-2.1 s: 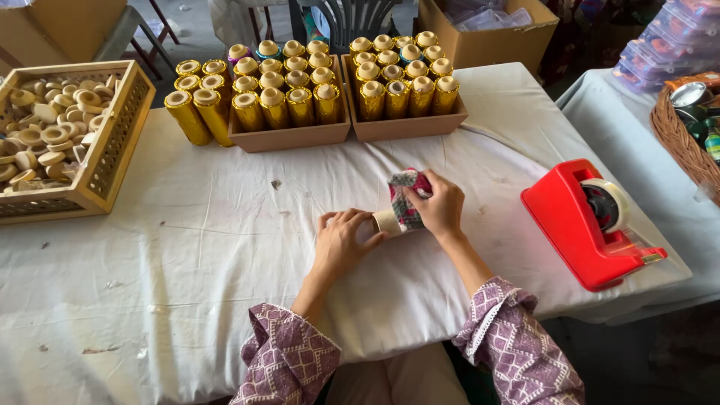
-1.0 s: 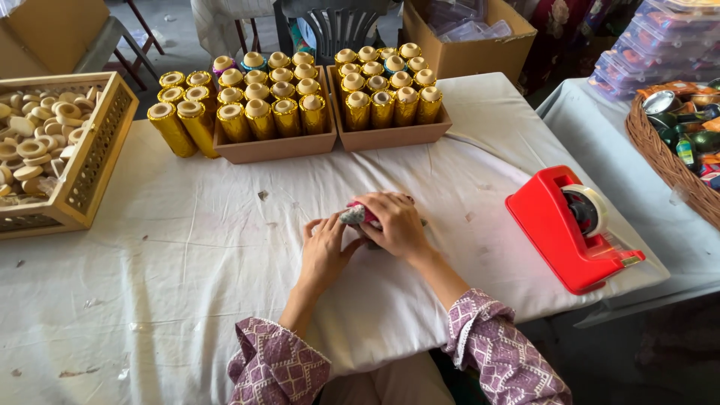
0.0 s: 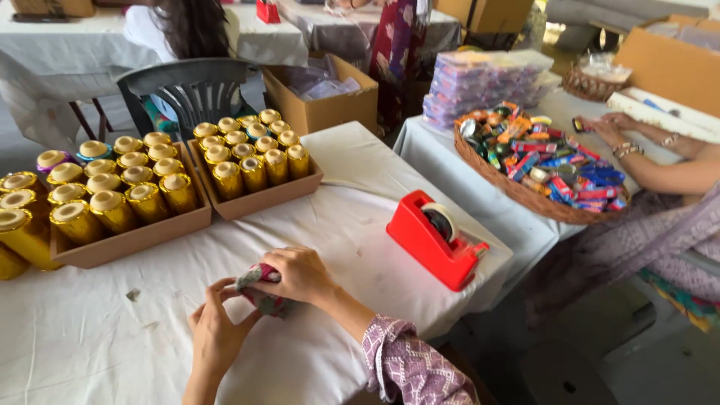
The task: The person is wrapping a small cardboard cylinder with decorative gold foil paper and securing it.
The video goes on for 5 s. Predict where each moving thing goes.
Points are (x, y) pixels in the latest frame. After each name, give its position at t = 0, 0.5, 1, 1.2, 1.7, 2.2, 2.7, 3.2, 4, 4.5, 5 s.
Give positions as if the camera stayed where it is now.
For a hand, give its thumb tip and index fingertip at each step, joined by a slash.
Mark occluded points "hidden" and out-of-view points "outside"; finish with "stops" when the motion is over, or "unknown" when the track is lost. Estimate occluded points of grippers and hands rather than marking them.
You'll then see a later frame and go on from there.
small cardboard tube: (262, 291) (258, 294) (268, 288) (268, 286) (253, 285) (263, 289) (273, 293) (261, 292) (260, 285) (246, 277) (258, 277)
red and grey patterned cloth: (262, 287) (267, 274) (277, 263) (282, 257) (271, 272) (254, 291) (286, 259) (290, 253) (282, 261) (266, 275) (288, 268)
left hand: (262, 311)/(230, 281) (265, 310)/(246, 285) (269, 308)/(250, 276) (266, 309)/(253, 275) (257, 296)/(234, 281) (271, 313)/(236, 286) (280, 314)/(242, 288) (264, 297)/(216, 285) (278, 304)/(246, 269) (253, 300)/(232, 266) (255, 295)/(250, 271)
right hand: (249, 287)/(260, 263) (258, 269)/(275, 255) (267, 251)/(280, 242) (276, 242)/(289, 240) (263, 270)/(270, 248) (246, 301)/(257, 269) (270, 248)/(287, 241) (297, 227)/(285, 230) (271, 258)/(275, 242) (254, 275)/(263, 255) (272, 261)/(273, 264)

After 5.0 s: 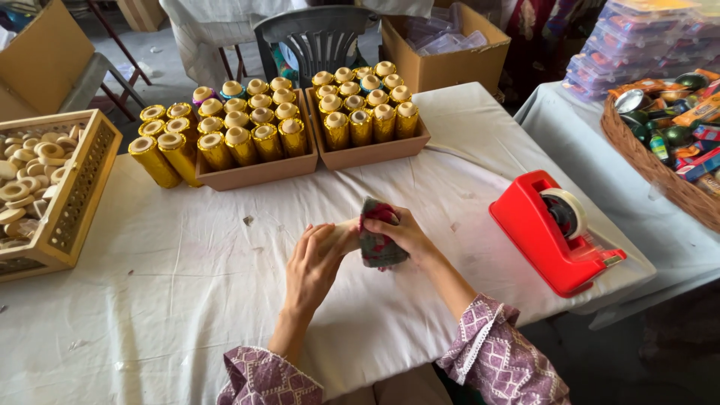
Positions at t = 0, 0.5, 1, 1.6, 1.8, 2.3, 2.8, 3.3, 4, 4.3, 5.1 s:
small cardboard tube: (350, 235) (360, 240) (357, 246) (356, 250) (356, 251) (345, 252) (353, 243) (351, 248) (347, 254) (352, 252) (353, 249)
red and grey patterned cloth: (379, 233) (399, 203) (364, 219) (339, 249) (364, 226) (354, 237) (365, 223) (334, 251) (350, 240) (357, 233) (338, 250)
left hand: (344, 251)/(345, 228) (354, 256)/(334, 220) (350, 264)/(320, 217) (339, 264)/(331, 235) (342, 259)/(333, 235) (343, 265)/(332, 237) (341, 258)/(326, 235) (339, 270)/(326, 238) (344, 264)/(332, 236) stops
right hand: (366, 223)/(365, 225) (393, 196)/(409, 200) (354, 223)/(369, 211) (340, 255)/(339, 224) (357, 229)/(364, 211) (350, 244)/(355, 220) (362, 229)/(369, 211) (332, 261)/(336, 233) (351, 243)/(349, 220) (356, 246)/(355, 218) (343, 255)/(343, 228)

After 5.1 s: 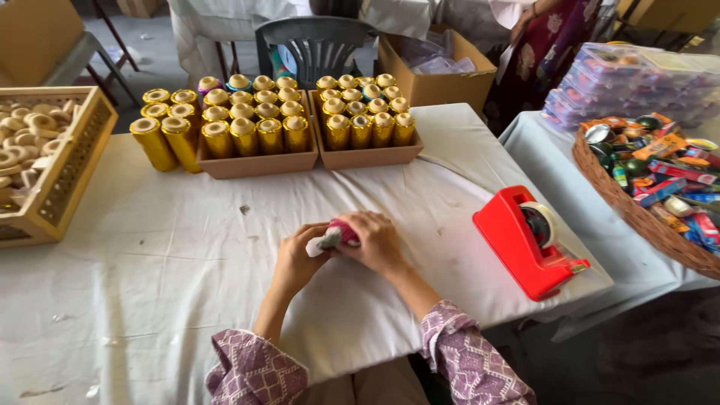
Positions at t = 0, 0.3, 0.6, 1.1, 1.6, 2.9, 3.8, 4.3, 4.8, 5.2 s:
small cardboard tube: (346, 237) (347, 236) (352, 236) (345, 238) (351, 236) (347, 218) (352, 218) (344, 228) (358, 223) (346, 236)
red and grey patterned cloth: (332, 236) (365, 216) (371, 214) (352, 216) (364, 214) (378, 202) (385, 201) (380, 208) (391, 206) (363, 217)
left hand: (332, 253)/(330, 226) (338, 253)/(331, 224) (339, 247)/(329, 227) (338, 249)/(328, 229) (345, 251)/(335, 227) (346, 236)/(327, 211) (346, 243)/(337, 216) (324, 224)/(326, 233) (346, 243)/(340, 216) (357, 247)/(343, 213)
right hand: (336, 241)/(339, 216) (357, 212)/(364, 202) (363, 207)/(371, 200) (349, 221)/(359, 206) (356, 210)/(370, 202) (366, 201)/(368, 202) (375, 201)/(376, 203) (362, 216)/(373, 209) (374, 205)/(375, 208) (348, 225)/(354, 217)

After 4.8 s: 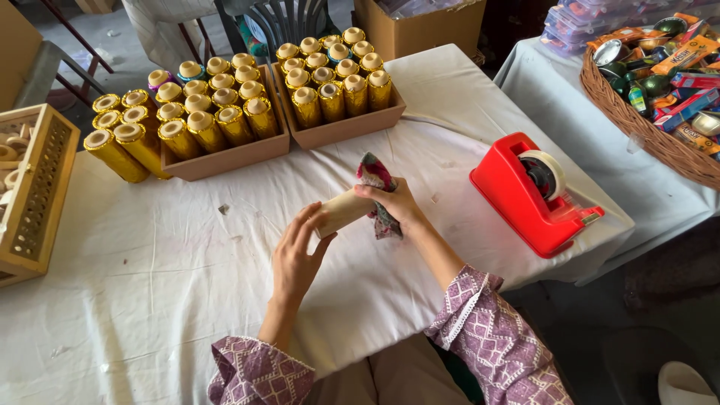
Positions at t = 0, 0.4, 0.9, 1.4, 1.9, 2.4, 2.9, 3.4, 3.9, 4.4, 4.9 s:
small cardboard tube: (343, 210) (331, 227) (331, 208) (331, 223) (335, 227) (339, 231) (332, 229) (339, 229) (346, 230) stops
red and grey patterned cloth: (377, 186) (347, 204) (388, 178) (344, 205) (325, 220) (351, 206) (352, 207) (320, 227) (358, 194) (328, 225) (360, 194)
left hand: (333, 234)/(320, 208) (346, 236)/(323, 204) (324, 222)/(301, 202) (339, 242)/(316, 203) (334, 240)/(305, 211) (341, 240)/(324, 217) (339, 241)/(317, 218) (333, 243)/(315, 214) (341, 240)/(324, 222) (331, 246)/(318, 216) (344, 245)/(328, 228)
right hand: (357, 188)/(361, 191) (331, 216)/(338, 205) (401, 162)/(382, 160) (335, 203)/(344, 186) (327, 220)/(331, 198) (344, 194)/(361, 186) (341, 197)/(358, 181) (320, 227)/(324, 203) (350, 181)/(361, 179) (324, 223)/(331, 201) (353, 179)/(368, 183)

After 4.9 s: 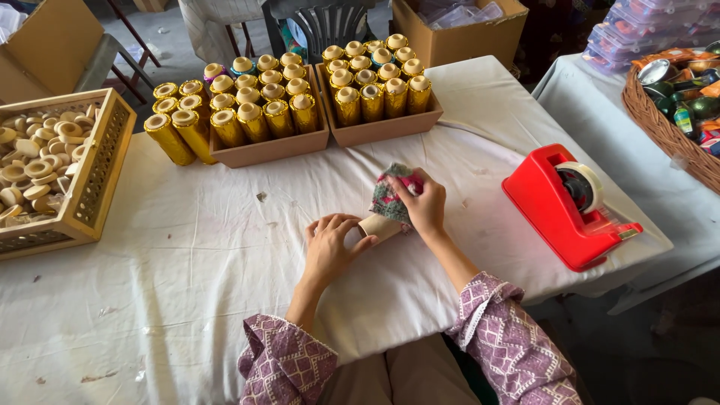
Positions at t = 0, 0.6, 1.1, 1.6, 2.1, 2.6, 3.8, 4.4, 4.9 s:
small cardboard tube: (381, 227) (369, 227) (379, 226) (380, 222) (360, 231) (363, 234) (367, 222) (365, 215) (366, 206)
red and grey patterned cloth: (395, 194) (384, 203) (392, 199) (392, 187) (358, 219) (358, 218) (470, 159) (458, 158) (476, 170)
left hand: (376, 241)/(361, 224) (373, 241)/(353, 207) (372, 247)/(358, 220) (374, 246)/(357, 212) (370, 243)/(349, 221) (371, 247)/(346, 218) (370, 231)/(336, 207) (374, 241)/(346, 205) (370, 233)/(346, 198)
right hand: (390, 179)/(403, 184) (379, 192)/(391, 188) (386, 187)/(402, 183) (385, 176)/(391, 180) (358, 214)/(366, 198) (355, 219)/(363, 198) (462, 151)/(493, 148) (444, 164)/(475, 145) (515, 224)/(539, 202)

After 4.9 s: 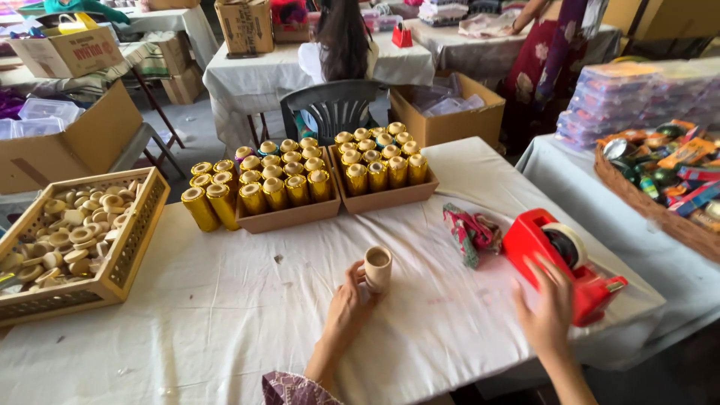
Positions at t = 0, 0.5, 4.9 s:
left hand: (382, 293)/(360, 260) (357, 274)/(336, 254) outside
right hand: (517, 283)/(536, 261) (553, 356)/(576, 347) unknown

